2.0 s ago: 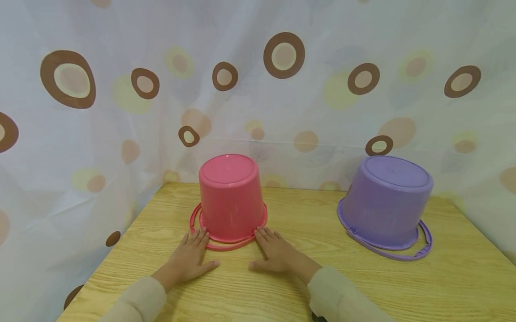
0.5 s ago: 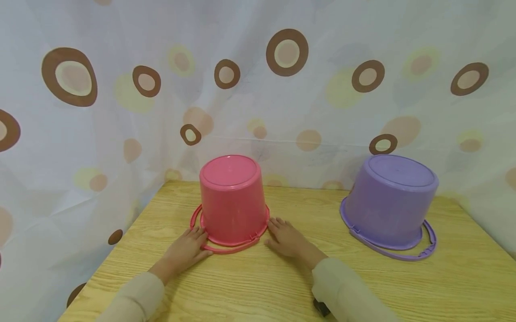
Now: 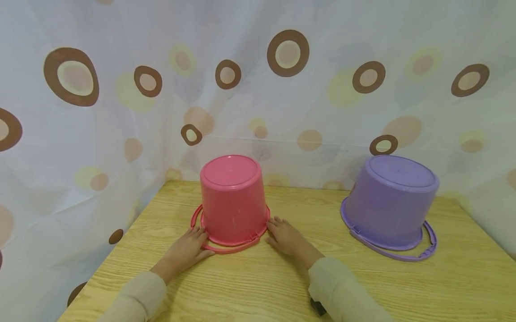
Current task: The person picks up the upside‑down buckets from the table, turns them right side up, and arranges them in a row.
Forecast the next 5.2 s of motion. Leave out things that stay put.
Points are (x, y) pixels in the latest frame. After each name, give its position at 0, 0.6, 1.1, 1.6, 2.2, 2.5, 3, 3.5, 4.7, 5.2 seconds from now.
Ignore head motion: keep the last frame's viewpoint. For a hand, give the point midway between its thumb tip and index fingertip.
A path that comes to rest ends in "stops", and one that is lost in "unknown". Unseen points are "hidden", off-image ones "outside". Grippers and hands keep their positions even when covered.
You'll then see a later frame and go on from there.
pink plastic bucket: (234, 201) (235, 203) (237, 205) (236, 203) (236, 197) (237, 195) (236, 194) (235, 191) (239, 179) (239, 182)
left hand: (218, 240) (219, 241) (219, 243) (217, 241) (219, 237) (219, 237) (216, 232) (212, 225) (211, 209) (210, 204)
right hand: (272, 227) (273, 231) (274, 230) (276, 229) (277, 223) (277, 222) (276, 221) (275, 215) (282, 200) (284, 192)

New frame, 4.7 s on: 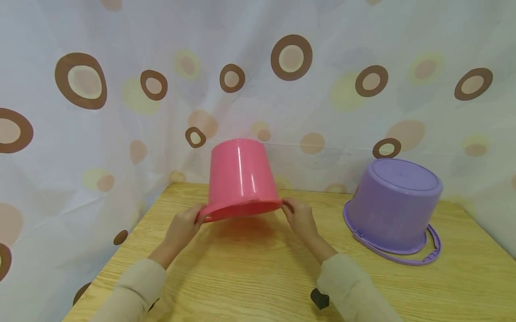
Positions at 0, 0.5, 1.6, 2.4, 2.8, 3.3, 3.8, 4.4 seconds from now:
pink plastic bucket: (242, 181) (243, 184) (251, 204) (252, 205) (251, 208) (248, 209) stops
left hand: (214, 210) (213, 206) (218, 194) (218, 186) (219, 182) (217, 180) (215, 183) (217, 191)
right hand: (285, 202) (286, 194) (292, 178) (293, 179) (293, 177) (292, 176) (290, 179) (287, 181)

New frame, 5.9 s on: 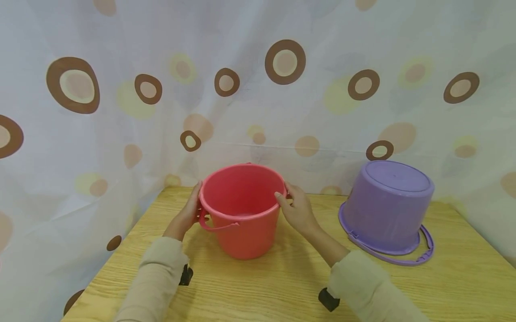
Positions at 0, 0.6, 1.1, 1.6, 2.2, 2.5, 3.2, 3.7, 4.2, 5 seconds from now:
left hand: (216, 191) (219, 187) (219, 188) (205, 180) (229, 186) (239, 189) (270, 204) (294, 211) (314, 218) (333, 234)
right hand: (282, 188) (282, 190) (285, 187) (302, 196) (327, 209) (335, 214) (354, 225) (369, 233) (379, 236) (390, 246)

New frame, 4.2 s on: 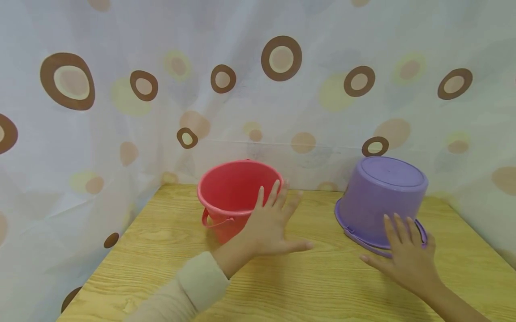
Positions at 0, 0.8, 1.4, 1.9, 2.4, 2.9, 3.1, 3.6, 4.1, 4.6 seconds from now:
purple plastic bucket: (382, 203) (382, 203) (382, 203) (382, 203) (382, 203) (382, 203) (382, 203) (382, 203) (380, 205) (374, 210)
left hand: (311, 214) (329, 230) (329, 233) (332, 237) (338, 240) (345, 245) unknown
right hand: (375, 230) (385, 240) (390, 244) (391, 246) (386, 250) (385, 251) (385, 251) (386, 254) (385, 258) (385, 264)

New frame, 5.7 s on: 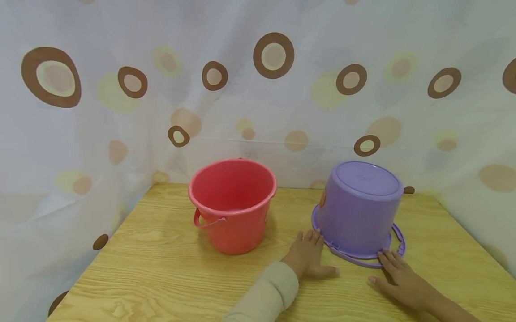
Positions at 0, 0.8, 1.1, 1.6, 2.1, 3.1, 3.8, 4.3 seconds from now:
purple plastic bucket: (358, 210) (354, 213) (353, 213) (351, 215) (349, 217) (344, 220) stops

